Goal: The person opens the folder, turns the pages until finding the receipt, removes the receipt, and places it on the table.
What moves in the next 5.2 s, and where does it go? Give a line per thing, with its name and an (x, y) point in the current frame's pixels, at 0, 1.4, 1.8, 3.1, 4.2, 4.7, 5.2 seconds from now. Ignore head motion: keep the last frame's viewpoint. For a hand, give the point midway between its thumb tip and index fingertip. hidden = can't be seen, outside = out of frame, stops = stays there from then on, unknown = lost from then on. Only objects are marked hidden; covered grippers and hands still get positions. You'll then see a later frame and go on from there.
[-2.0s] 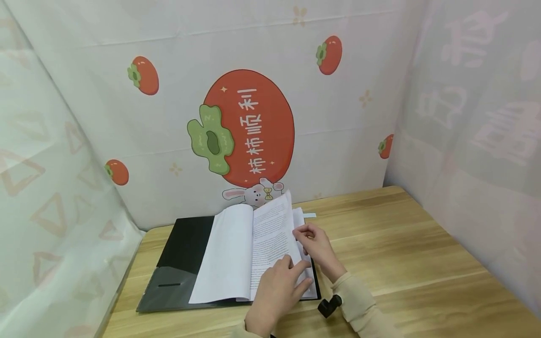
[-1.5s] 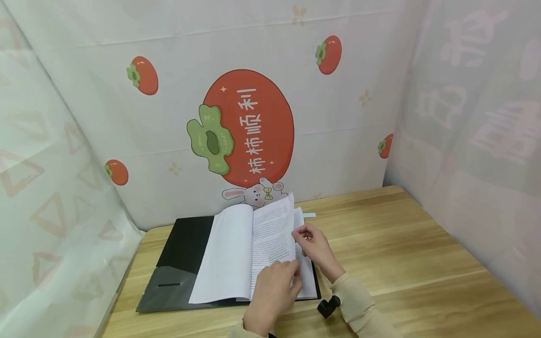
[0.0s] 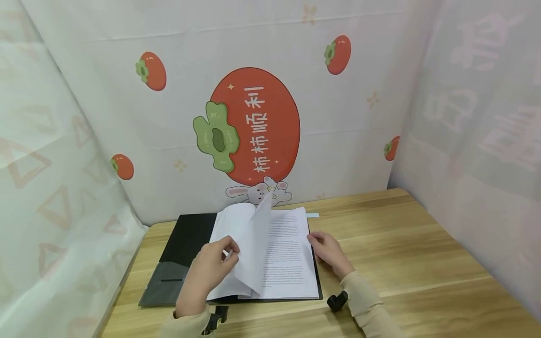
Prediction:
white page with small print: (252, 247) (232, 247) (231, 247) (229, 251) hidden (230, 247) (229, 250)
left hand: (236, 258) (205, 272) (205, 275) (206, 285) unknown

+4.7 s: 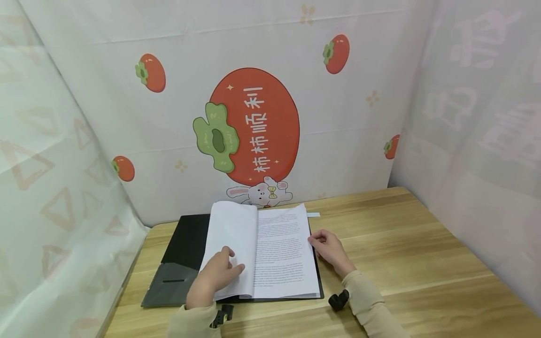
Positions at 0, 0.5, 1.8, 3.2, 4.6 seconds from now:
white page with small print: (284, 253) (284, 251) (279, 245) (275, 243) (250, 241)
left hand: (237, 263) (260, 259) (318, 284) (300, 276) (242, 259)
right hand: (311, 241) (309, 238) (298, 234) (294, 235) (309, 239)

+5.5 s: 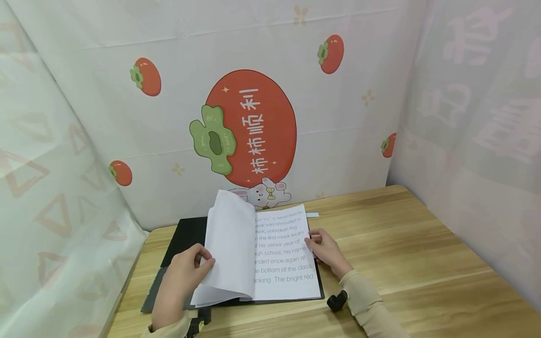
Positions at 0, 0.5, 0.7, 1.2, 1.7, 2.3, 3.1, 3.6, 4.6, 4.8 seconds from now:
white page with large print: (283, 254) (283, 255) (282, 254) (281, 253) (282, 253) (282, 251) (282, 252) (282, 251) (278, 242) (277, 241)
right hand: (308, 238) (309, 238) (308, 238) (307, 241) (308, 243) (308, 244) (307, 243) (305, 242) (296, 236) (295, 236)

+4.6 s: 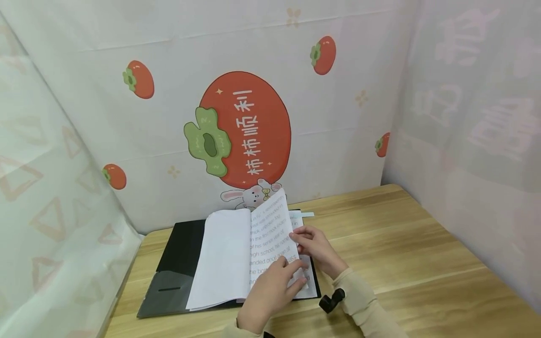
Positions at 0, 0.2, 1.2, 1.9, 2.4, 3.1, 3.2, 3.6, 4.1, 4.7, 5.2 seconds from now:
white page with large print: (273, 242) (272, 242) (269, 241) (261, 243) (246, 244) (229, 249) (227, 251) (226, 251) (223, 256) stops
pink paper receipt: hidden hidden (284, 251) (284, 251) (284, 251) (273, 253) (273, 253) (272, 254) (271, 254) (271, 249) (275, 244)
left hand: (308, 277) (311, 278) (298, 277) (269, 272) (238, 269) (208, 274) (206, 275) (202, 282) (197, 292) (200, 296) (200, 295)
right hand: (292, 236) (290, 236) (290, 234) (300, 243) (296, 249) (293, 255) (294, 254) (294, 254) (296, 252) (296, 252) (306, 241)

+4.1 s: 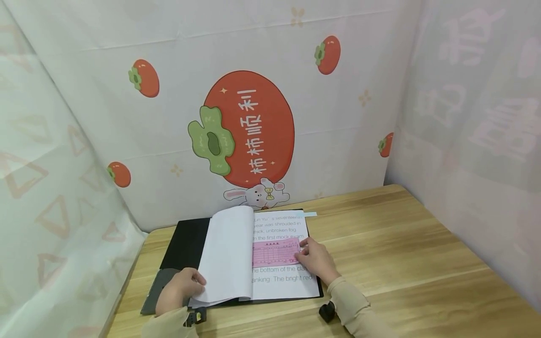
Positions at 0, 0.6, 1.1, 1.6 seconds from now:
pink paper receipt: (276, 253) (276, 247) (280, 243) hidden
right hand: (298, 252) (299, 251) (309, 240) unknown

